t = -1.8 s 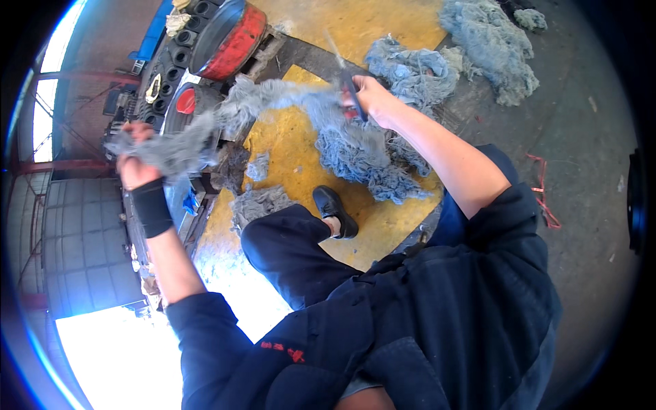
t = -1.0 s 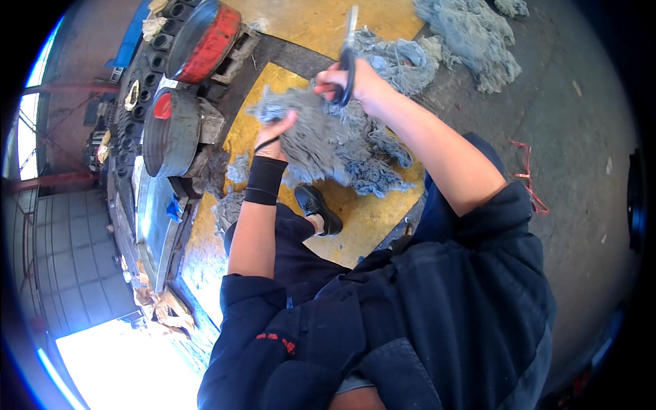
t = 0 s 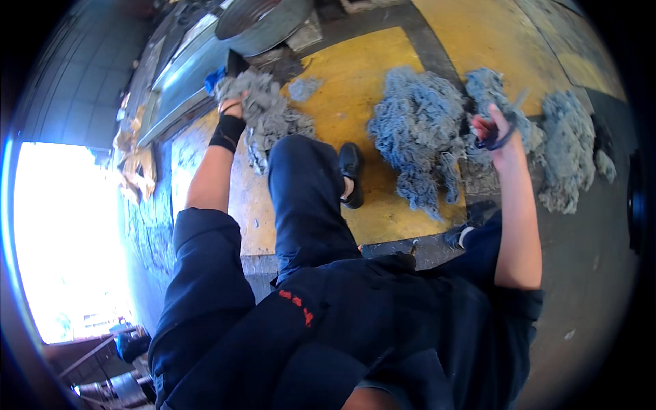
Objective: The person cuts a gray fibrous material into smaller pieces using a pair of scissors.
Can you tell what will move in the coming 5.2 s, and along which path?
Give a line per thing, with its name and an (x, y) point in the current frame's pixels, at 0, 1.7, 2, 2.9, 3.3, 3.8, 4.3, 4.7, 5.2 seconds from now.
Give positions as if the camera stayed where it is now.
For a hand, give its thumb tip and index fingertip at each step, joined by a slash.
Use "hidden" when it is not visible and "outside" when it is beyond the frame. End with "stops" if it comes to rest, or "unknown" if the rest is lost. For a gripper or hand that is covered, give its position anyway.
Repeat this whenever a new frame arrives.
black-handled scissors: (504, 123) (560, 162) (550, 153) (539, 150) (534, 148) (532, 138) (484, 97) (470, 89) (496, 93)
small gray fiber clump: (256, 100) (282, 121) stops
long gray fibrous rag: hidden hidden hidden hidden (423, 136) (446, 80) (450, 76) (438, 81) (447, 87)
left hand: (252, 98)/(248, 85) (423, 169)/(417, 163) (420, 150)/(419, 129) (419, 149)/(419, 147) (428, 142)/(423, 146) (425, 51)/(429, 52) (421, 54)/(432, 54) (421, 68)/(427, 69) (416, 59)/(418, 64)
right hand: (492, 105)/(488, 114) (560, 144)/(553, 144) (550, 143)/(542, 142) (534, 138)/(527, 140) (527, 139)/(519, 142) (517, 123)/(512, 127) (452, 90)/(473, 101) (444, 93)/(462, 101) (474, 84)/(477, 93)

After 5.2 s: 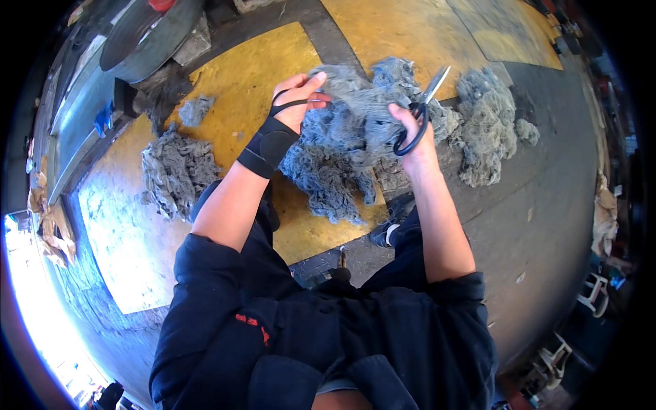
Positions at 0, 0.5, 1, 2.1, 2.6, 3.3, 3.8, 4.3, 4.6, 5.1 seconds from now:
black-handled scissors: (421, 110) (413, 106) (400, 124) (383, 114) (380, 118) (462, 134) (390, 102) (417, 106) (434, 118) (407, 121)
long gray fibrous rag: (361, 108) (368, 136) (364, 131) (358, 115) (338, 132) (343, 99) (315, 90) (369, 118) (376, 129) (370, 131)
left hand: (321, 77)/(323, 80) (367, 116)/(358, 105) (344, 97)/(339, 100) (348, 102)/(351, 104) (305, 81)/(311, 84) (222, 69)/(233, 66) (284, 67)/(287, 63) (363, 121)/(366, 114) (351, 127)/(346, 126) (364, 129)/(359, 116)
right hand: (395, 104)/(397, 109) (400, 94)/(391, 98) (380, 111)/(388, 110) (353, 121)/(374, 119) (368, 130)/(374, 127) (450, 122)/(450, 124) (364, 111)/(381, 109) (399, 103)/(399, 104) (418, 115)/(419, 119) (391, 118)/(391, 118)

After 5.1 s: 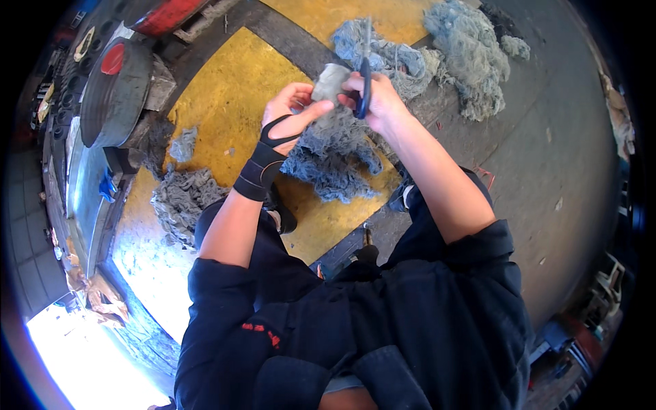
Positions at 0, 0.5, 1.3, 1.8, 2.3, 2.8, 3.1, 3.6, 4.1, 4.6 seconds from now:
black-handled scissors: (365, 77) (337, 82) (330, 78) (307, 93) (361, 71) (377, 71) (360, 120) (361, 87) (323, 116) (356, 66)
long gray fibrous rag: (331, 102) (284, 105) (292, 93) (277, 78) (306, 100) (311, 96) (298, 108) (301, 135) (312, 166) (304, 123)
left hand: (323, 103)/(314, 92) (252, 74)/(275, 68) (275, 86)/(286, 64) (266, 85)/(257, 55) (272, 95)/(277, 86) (256, 90)/(271, 92) (239, 88)/(255, 84) (271, 115)/(273, 107) (271, 166)/(290, 148) (187, 122)/(184, 84)
right hand: (346, 81)/(348, 80) (310, 93)/(322, 88) (313, 84)/(312, 85) (283, 117)/(301, 101) (339, 76)/(345, 79) (361, 81)/(366, 84) (347, 131)/(355, 129) (352, 104)/(359, 99) (317, 150)/(318, 135) (356, 91)/(360, 69)

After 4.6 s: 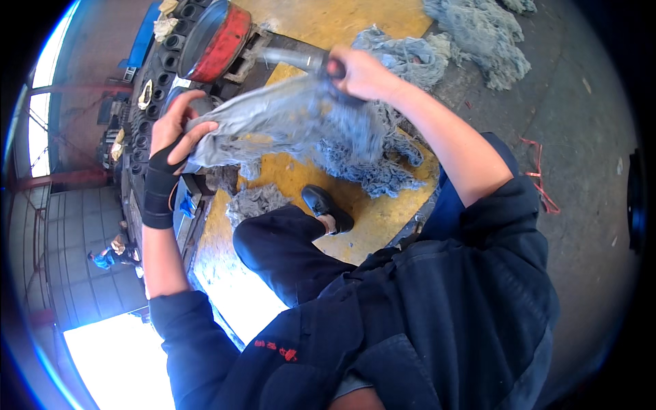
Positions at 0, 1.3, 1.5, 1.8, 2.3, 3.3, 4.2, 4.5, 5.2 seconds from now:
black-handled scissors: (323, 70) (320, 80) (317, 83) (318, 104) (323, 87) (333, 135) (322, 145) (325, 141) (328, 143)
long gray fibrous rag: (287, 118) (335, 144) (332, 149) (294, 147) (316, 141) (310, 150) (309, 137) (307, 137) (312, 141)
left hand: (208, 129)/(204, 111) (312, 150)/(309, 131) (316, 130)/(321, 123) (292, 128)/(293, 121) (294, 131)/(296, 127) (294, 122)/(300, 124) (297, 122)/(301, 121) (295, 121)/(300, 120) (300, 127)/(305, 123)
right hand: (329, 87)/(329, 70) (320, 100)/(325, 87) (317, 110)/(322, 92) (326, 122)/(328, 100) (342, 89)/(339, 80) (316, 130)/(341, 154) (318, 118)/(319, 161) (315, 123)/(330, 159) (315, 129)/(337, 161)

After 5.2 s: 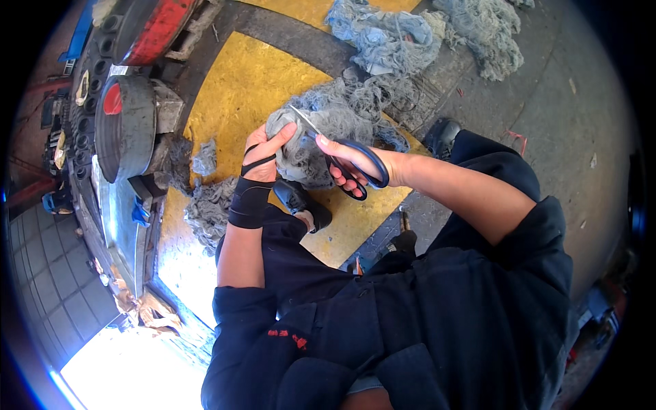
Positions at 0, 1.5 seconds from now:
left hand: (288, 126)/(293, 118) (295, 130)/(306, 129)

